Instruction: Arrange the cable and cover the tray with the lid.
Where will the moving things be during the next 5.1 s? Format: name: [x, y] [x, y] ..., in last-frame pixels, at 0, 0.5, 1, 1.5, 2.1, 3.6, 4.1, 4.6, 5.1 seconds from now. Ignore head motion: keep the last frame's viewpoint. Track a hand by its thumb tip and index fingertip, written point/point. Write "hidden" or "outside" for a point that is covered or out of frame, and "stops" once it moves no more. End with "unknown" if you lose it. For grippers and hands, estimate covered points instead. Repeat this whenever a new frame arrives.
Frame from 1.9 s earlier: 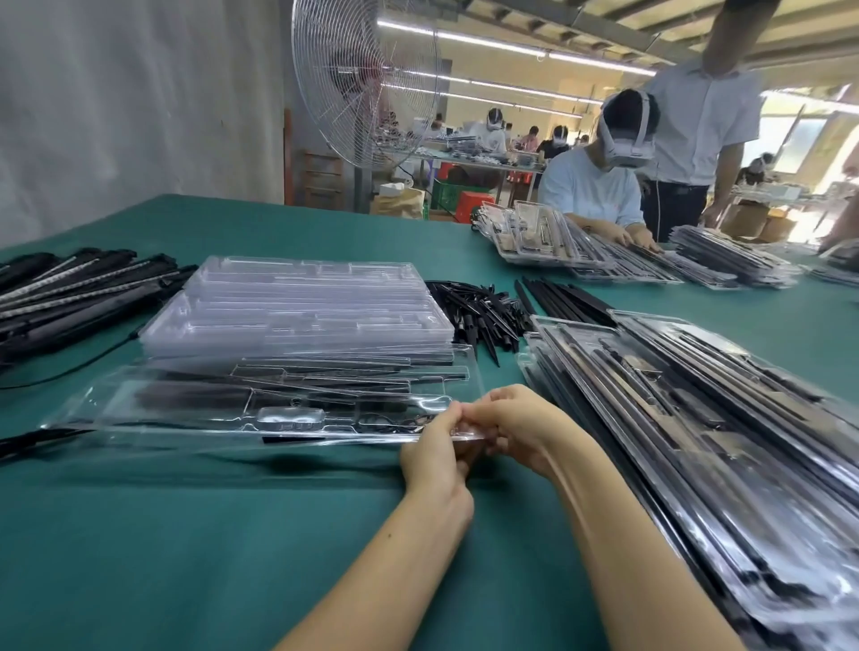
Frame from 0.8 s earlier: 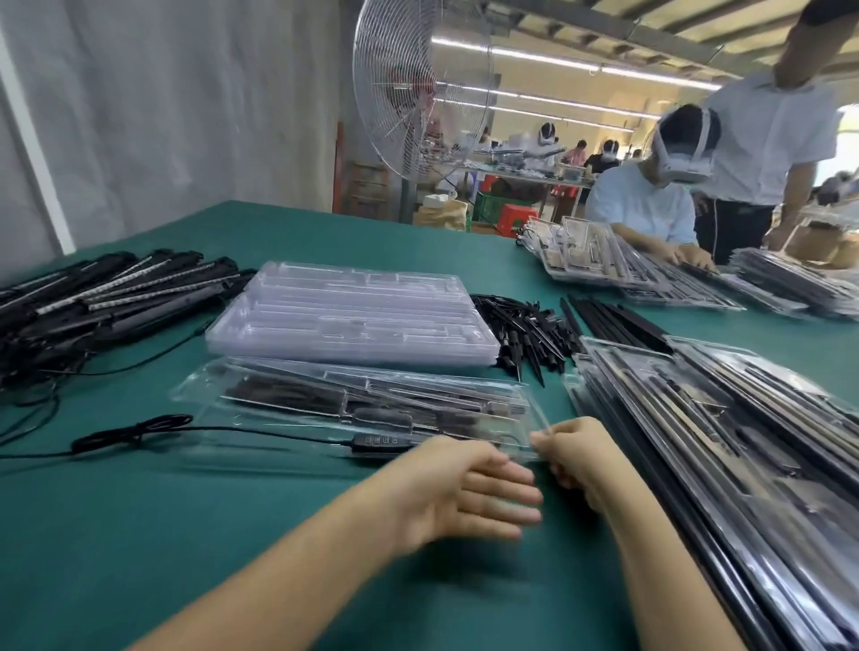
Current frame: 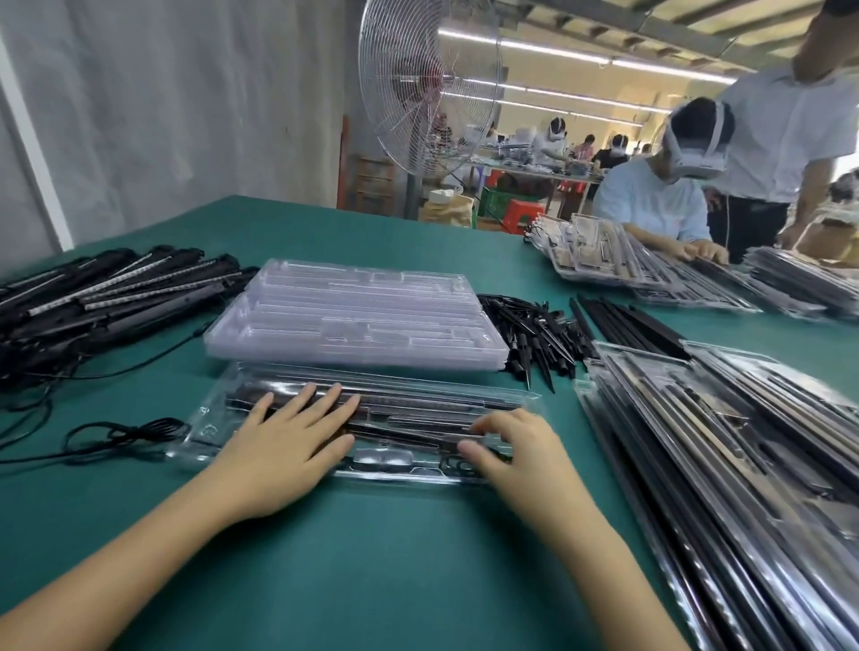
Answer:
clear lidded plastic tray with black lamp parts: [365, 424] [377, 426] [378, 425] [376, 425] [381, 426] [377, 430] [380, 428] [397, 429] [373, 418]
black bundled cable with inline controller: [123, 436] [123, 436] [123, 436] [123, 436] [123, 436] [171, 425] [144, 438] [124, 423] [133, 414]
left hand: [349, 437]/[355, 386] [261, 401]/[251, 358] [249, 385]/[264, 358] [252, 388]/[264, 348] [284, 428]/[296, 375] [205, 370]/[209, 408] [177, 454]/[176, 449] [311, 429]/[322, 379] [307, 467]/[385, 412]
right hand: [460, 438]/[465, 425] [454, 454]/[468, 405] [456, 456]/[471, 408] [456, 456]/[473, 409] [455, 453]/[467, 399] [387, 458]/[380, 432] [385, 461]/[380, 433] [387, 462]/[385, 426] [538, 423]/[562, 434]

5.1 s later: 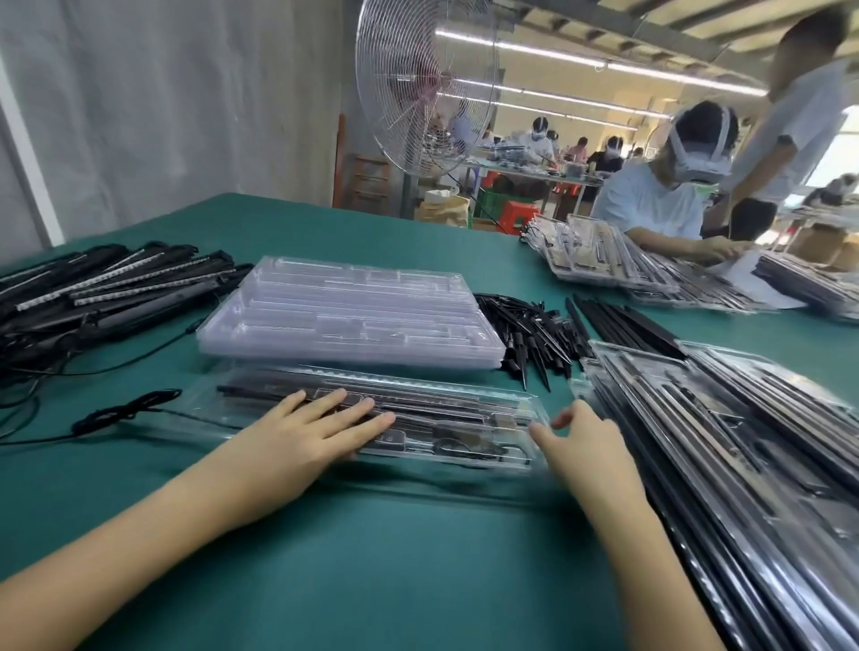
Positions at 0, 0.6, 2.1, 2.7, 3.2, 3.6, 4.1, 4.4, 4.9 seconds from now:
clear lidded plastic tray with black lamp parts: [369, 416] [330, 400] [312, 407] [313, 404] [314, 403] [313, 405] [308, 403] stops
black bundled cable with inline controller: [123, 411] [80, 407] [60, 411] [67, 403] [63, 416] [66, 412] [70, 414] [65, 413] [53, 417]
left hand: [301, 466]/[381, 411] [384, 510]/[392, 485] [497, 428]/[487, 425] [494, 424]/[490, 423] [511, 438]/[510, 444] [509, 436]/[495, 439] [499, 439]/[497, 445] [500, 439]/[506, 443] [485, 430]/[498, 447]
right hand: [535, 422]/[558, 432] [490, 428]/[488, 429] [473, 441]/[483, 424] [478, 437]/[480, 435] [494, 429]/[489, 423] [480, 428]/[488, 433] [480, 428]/[493, 435] [482, 432]/[483, 433] [484, 438]/[498, 438]

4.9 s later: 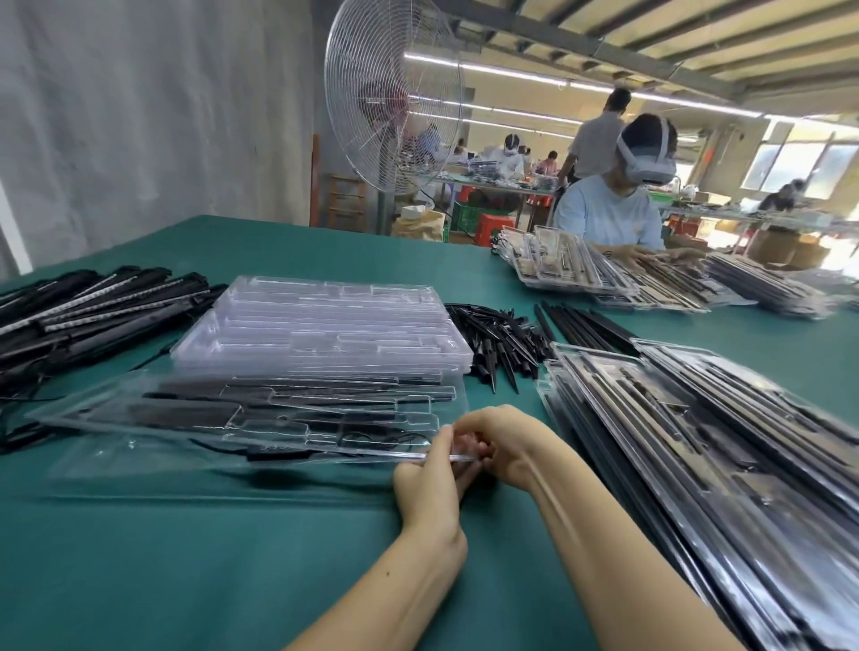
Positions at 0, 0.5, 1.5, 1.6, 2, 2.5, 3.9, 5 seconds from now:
clear lidded plastic tray with black lamp parts: [275, 413] [270, 420] [305, 409] [316, 409] [324, 410] [400, 398] [379, 391] [309, 372]
black bundled cable with inline controller: [30, 432] [11, 440] [66, 432] [70, 438] [66, 443] [143, 433] [124, 430] [48, 422]
left hand: [451, 429]/[464, 445] [444, 423]/[465, 441] [395, 394]/[420, 441] [344, 396]/[356, 430] [324, 420]/[318, 428] [403, 432]/[402, 421] [390, 403]/[386, 408] [330, 386]/[325, 389]
right hand: [452, 438]/[464, 436] [443, 438]/[453, 437] [474, 409]/[467, 422] [482, 407]/[475, 420] [484, 403]/[475, 405] [424, 414]/[421, 412] [368, 405]/[387, 408] [425, 393]/[427, 395]

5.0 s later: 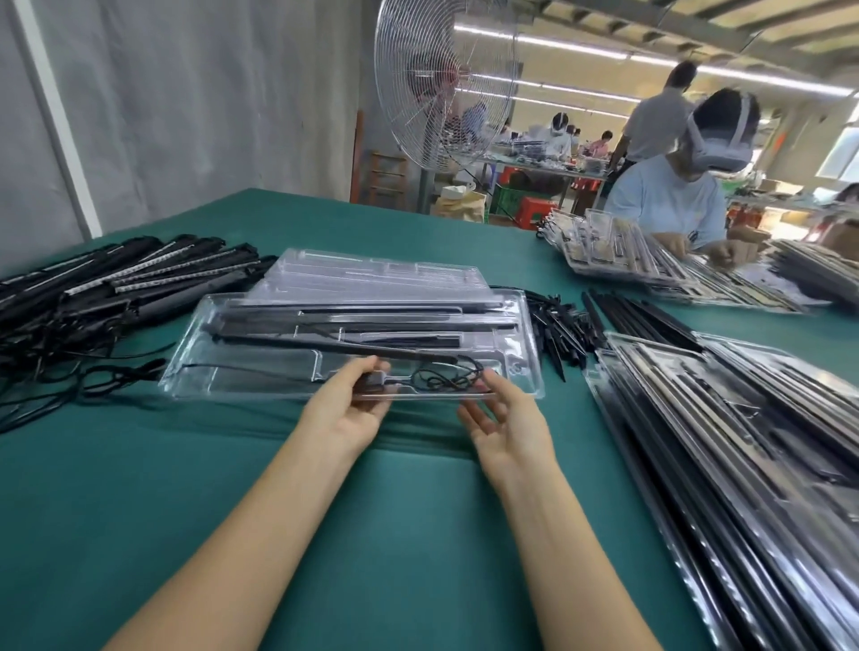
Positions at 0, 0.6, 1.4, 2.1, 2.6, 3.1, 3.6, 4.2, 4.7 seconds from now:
clear lidded plastic tray with black lamp parts: [360, 345] [344, 340] [342, 346] [340, 352] [353, 336] [329, 345] [325, 349] [337, 348] [336, 347]
black bundled cable with inline controller: [123, 376] [120, 352] [122, 353] [120, 357] hidden hidden hidden hidden hidden
left hand: [379, 361]/[375, 363] [351, 352]/[343, 351] [355, 360]/[345, 360] [351, 360]/[343, 360] [373, 346]/[366, 350] [452, 393]/[452, 392] [449, 401]/[448, 403] [455, 405]/[450, 405] [479, 414]/[480, 419]
right hand: [474, 374]/[477, 376] [483, 371]/[478, 367] [500, 420]/[509, 413] [485, 413]/[495, 402] [484, 382]/[493, 390] [465, 400]/[461, 401] [470, 421]/[467, 407] [469, 411]/[479, 407] [488, 382]/[473, 397]

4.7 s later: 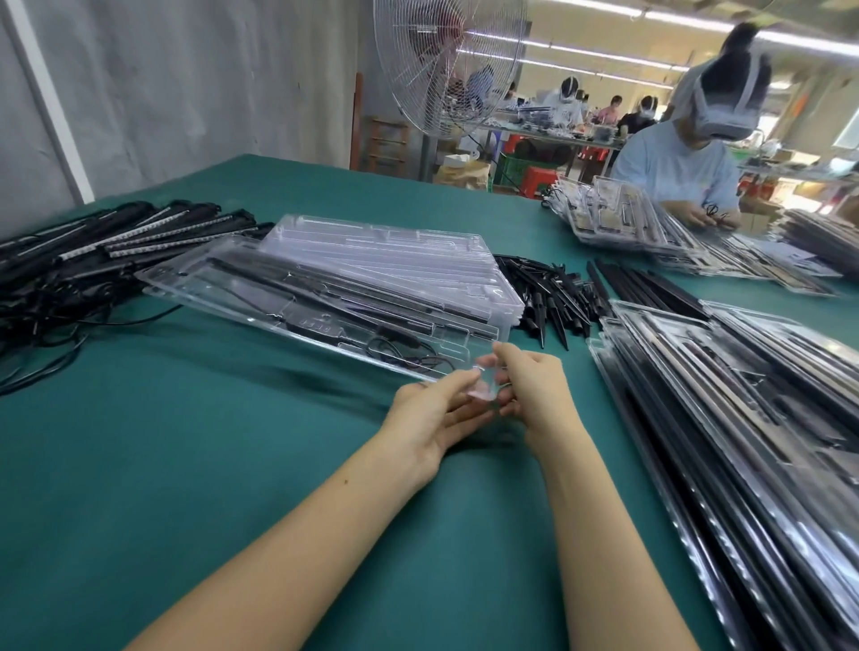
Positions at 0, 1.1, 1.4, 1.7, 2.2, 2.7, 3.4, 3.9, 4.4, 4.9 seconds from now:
clear lidded plastic tray with black lamp parts: [336, 311] [339, 312] [340, 313] [338, 311] [339, 311] [369, 310] [488, 125] [436, 309] [468, 281] [419, 210]
black bundled cable with inline controller: hidden hidden hidden hidden hidden hidden [181, 271] [443, 427] [544, 421] [623, 413]
left hand: [481, 380]/[482, 385] [480, 387]/[479, 395] [478, 399]/[484, 398] [481, 388]/[490, 394] [482, 391]/[489, 394] [419, 321]/[425, 356] [288, 125]/[232, 148] [433, 250]/[418, 288] [471, 236]/[457, 244] [379, 155]/[399, 188]
right hand: [490, 348]/[476, 363] [476, 381]/[471, 369] [481, 390]/[478, 381] [477, 384]/[478, 376] [463, 375]/[465, 383] [518, 346]/[506, 352] [729, 165]/[708, 149] [614, 164]/[609, 170] [657, 118]/[617, 149] [579, 317]/[568, 322]

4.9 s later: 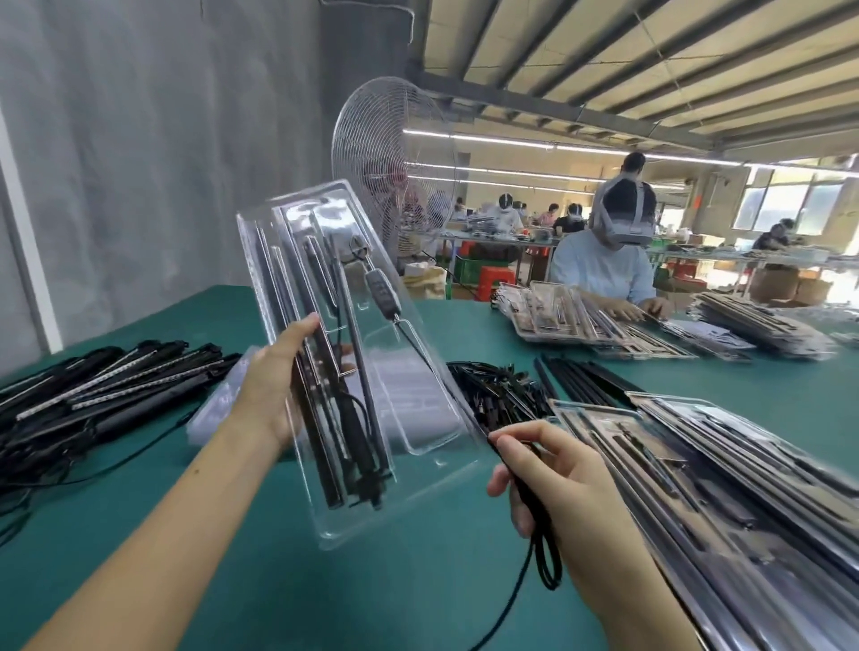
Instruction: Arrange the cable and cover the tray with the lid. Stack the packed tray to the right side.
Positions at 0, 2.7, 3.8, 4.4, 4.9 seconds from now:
clear lidded plastic tray with black lamp parts: [356, 362] [657, 461] stops
left hand: [324, 315]/[345, 335] [483, 440]/[489, 454] [310, 405]/[308, 412] [436, 405]/[433, 408] [439, 400]/[432, 411]
right hand: [492, 445]/[487, 447] [553, 305]/[522, 336] [449, 410]/[446, 410] [454, 404]/[461, 403] [453, 405]/[460, 405]

